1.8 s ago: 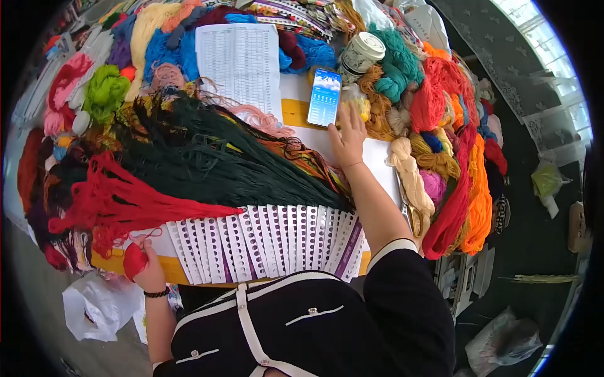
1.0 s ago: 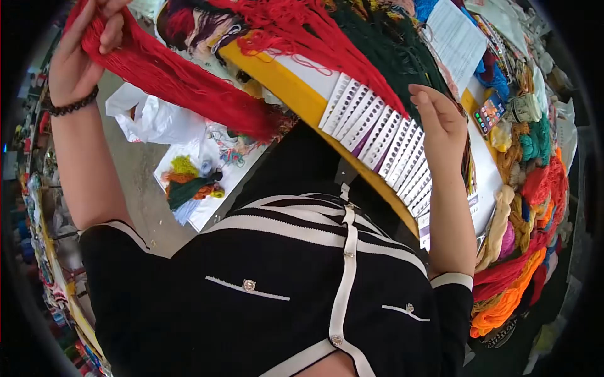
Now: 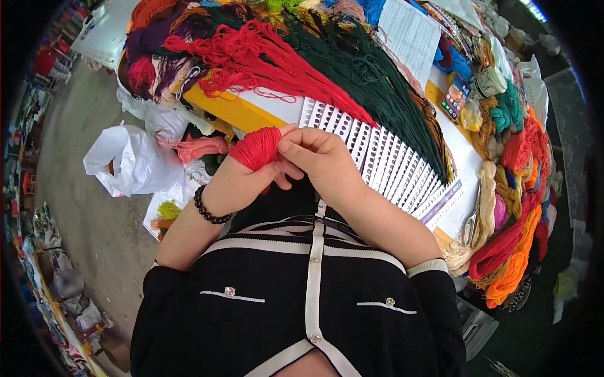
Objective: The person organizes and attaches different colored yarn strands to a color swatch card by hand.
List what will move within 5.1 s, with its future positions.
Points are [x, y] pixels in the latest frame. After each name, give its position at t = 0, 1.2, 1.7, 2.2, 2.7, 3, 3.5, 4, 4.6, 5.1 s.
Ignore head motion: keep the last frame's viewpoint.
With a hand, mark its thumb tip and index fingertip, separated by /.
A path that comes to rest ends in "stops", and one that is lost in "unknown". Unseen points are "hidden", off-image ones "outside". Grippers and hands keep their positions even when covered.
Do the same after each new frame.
thick red yarn skein: [256, 148] [259, 135] [262, 134] [257, 135] [268, 138] [266, 137] [262, 137] [269, 139] [262, 138] [260, 139]
left hand: [284, 164]/[296, 132] [282, 134]/[292, 131] [285, 149]/[297, 123] [273, 147]/[285, 124] [293, 152]/[305, 123] [291, 151]/[302, 123] [285, 145]/[302, 128] [293, 157]/[307, 125] [281, 149]/[299, 127] [285, 139]/[300, 126]
right hand: [285, 146]/[275, 150] [300, 138]/[293, 138] [295, 141]/[288, 141] [304, 136]/[297, 135] [296, 136]/[292, 147] [301, 139]/[298, 147] [306, 139]/[298, 138] [293, 141]/[289, 149] [303, 142]/[292, 138] [305, 143]/[295, 139]

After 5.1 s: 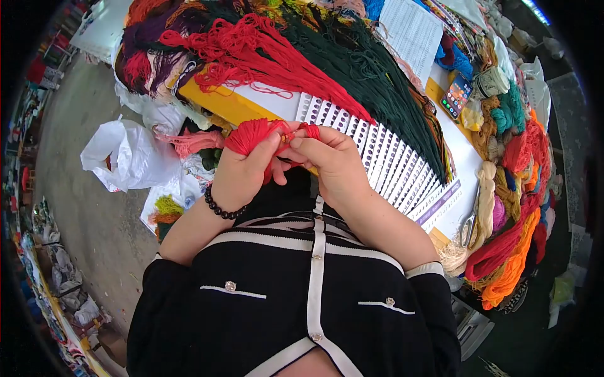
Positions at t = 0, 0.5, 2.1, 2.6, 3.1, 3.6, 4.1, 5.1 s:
thick red yarn skein: [252, 137] [261, 148] hidden [363, 223] [322, 179] [328, 111] [356, 107] [366, 99]
thin bunch of red yarn strands: hidden hidden hidden hidden [438, 258] [484, 224] [463, 199] [454, 196]
left hand: [278, 137]/[294, 123] [288, 158]/[301, 135] [271, 145]/[299, 151] [377, 232]/[368, 239] [348, 195]/[363, 197] [371, 91]/[374, 97] [391, 125]/[388, 124] [391, 115]/[389, 110]
right hand: [298, 141]/[288, 137] [297, 151]/[291, 151] [382, 263]/[388, 258] [384, 260]/[389, 246] [472, 229]/[464, 225] [429, 130]/[427, 131] [392, 129]/[387, 140] [395, 131]/[392, 134]

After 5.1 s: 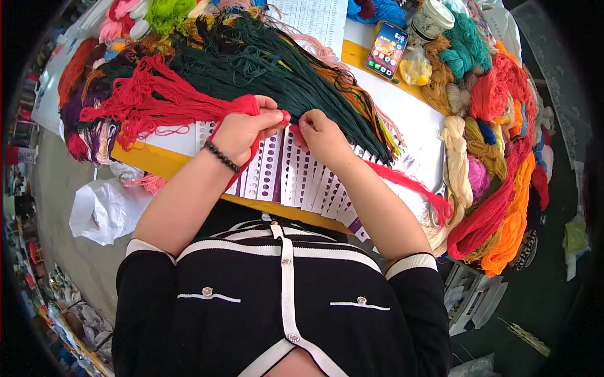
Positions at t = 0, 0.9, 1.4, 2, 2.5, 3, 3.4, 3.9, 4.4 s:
thick red yarn skein: [242, 108] [193, 154] [161, 149] [198, 175] [184, 172] [199, 174] [189, 172] [200, 173] [189, 175]
thin bunch of red yarn strands: [396, 179] [259, 116] [226, 112] hidden hidden hidden hidden hidden hidden
left hand: [277, 113]/[277, 107] [193, 87]/[204, 79] [162, 107]/[170, 93] [230, 194]/[244, 154] [205, 178]/[222, 152] [224, 185]/[235, 149] [209, 185]/[226, 149] [229, 184]/[241, 149] [215, 187]/[233, 157]
right hand: [301, 123]/[302, 126] [308, 126]/[306, 124] [297, 130]/[297, 127] [228, 179]/[219, 180] [240, 160]/[230, 161] [224, 180]/[220, 182] [237, 162]/[228, 164] [224, 180]/[220, 182] [229, 177]/[220, 170]

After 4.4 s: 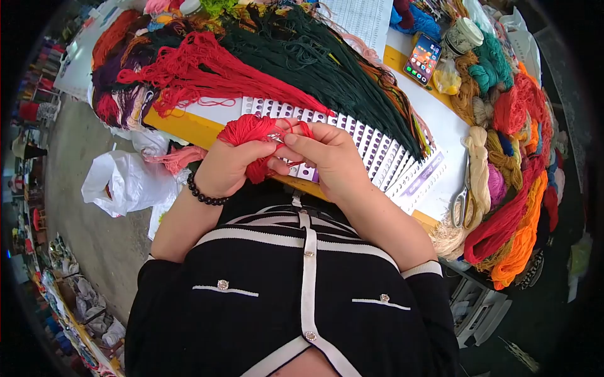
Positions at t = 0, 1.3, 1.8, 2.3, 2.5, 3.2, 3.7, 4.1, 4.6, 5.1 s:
thick red yarn skein: [248, 132] [245, 137] [195, 148] [166, 174] [167, 186] [270, 164] [293, 122] [308, 102] [308, 101] [309, 91]
thin bunch of red yarn strands: hidden hidden [328, 126] [457, 156] [405, 150] [410, 166] [435, 160] [427, 154] [423, 152] [419, 151]
left hand: [273, 148]/[292, 124] [269, 145]/[289, 128] [126, 125]/[139, 110] [85, 175]/[87, 165] [138, 156]/[149, 141] [317, 175]/[318, 175] [330, 102]/[334, 109] [346, 111]/[346, 113] [341, 118]/[338, 110] [342, 100]/[341, 94]
right hand: [291, 138]/[282, 131] [288, 142]/[277, 135] [373, 136]/[366, 131] [556, 161]/[552, 160] [438, 147]/[435, 137] [362, 183]/[355, 171] [364, 124]/[365, 124] [352, 116]/[349, 127] [348, 116]/[350, 126] [354, 121]/[354, 122]

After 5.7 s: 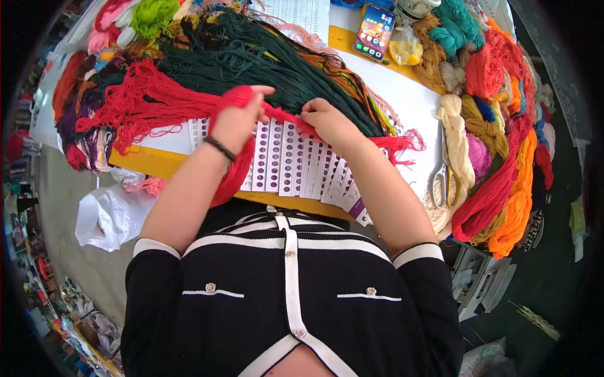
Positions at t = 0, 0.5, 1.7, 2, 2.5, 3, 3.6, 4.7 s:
thick red yarn skein: [236, 102] [134, 142] [181, 182] [181, 182] [179, 179] [179, 181] [170, 177] [178, 181]
thin bunch of red yarn strands: [293, 119] [215, 101] hidden hidden hidden hidden hidden hidden
left hand: [264, 97]/[269, 93] [102, 77]/[109, 63] [210, 192]/[222, 153] [211, 190]/[225, 159] [207, 186]/[219, 152] [205, 187]/[221, 159] [191, 182]/[201, 152] [203, 189]/[219, 161]
right hand: [305, 113]/[301, 115] [307, 120]/[305, 116] [209, 185]/[206, 187] [211, 178]/[205, 176] [215, 164]/[208, 171] [207, 180]/[200, 180] [235, 141]/[230, 144] [221, 174]/[214, 171]

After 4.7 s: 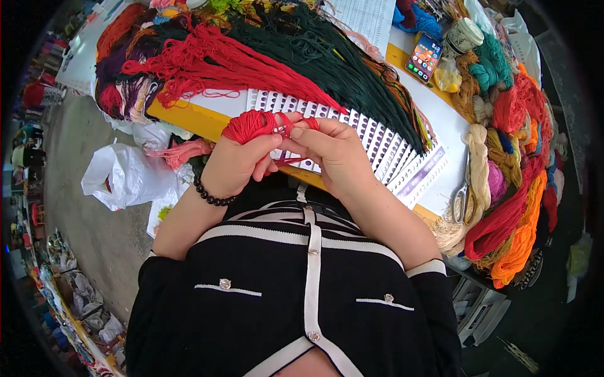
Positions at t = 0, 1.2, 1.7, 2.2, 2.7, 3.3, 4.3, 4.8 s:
thick red yarn skein: [249, 127] [261, 131] [203, 140] [175, 161] [188, 167] [298, 168] [324, 96] [317, 93]
thin bunch of red yarn strands: hidden hidden [348, 117] [418, 148] [426, 173] [374, 188] [443, 166] [436, 164]
left hand: [275, 141]/[293, 122] [285, 142]/[302, 129] [130, 117]/[139, 106] [83, 152]/[86, 143] [217, 142]/[238, 128] [343, 181]/[336, 186] [358, 111]/[356, 107] [342, 109]/[341, 98]
right hand: [299, 131]/[291, 128] [292, 136]/[287, 136] [411, 125]/[409, 122] [527, 166]/[525, 167] [355, 174]/[351, 165] [381, 204]/[378, 190] [369, 112]/[364, 125] [365, 110]/[364, 121]

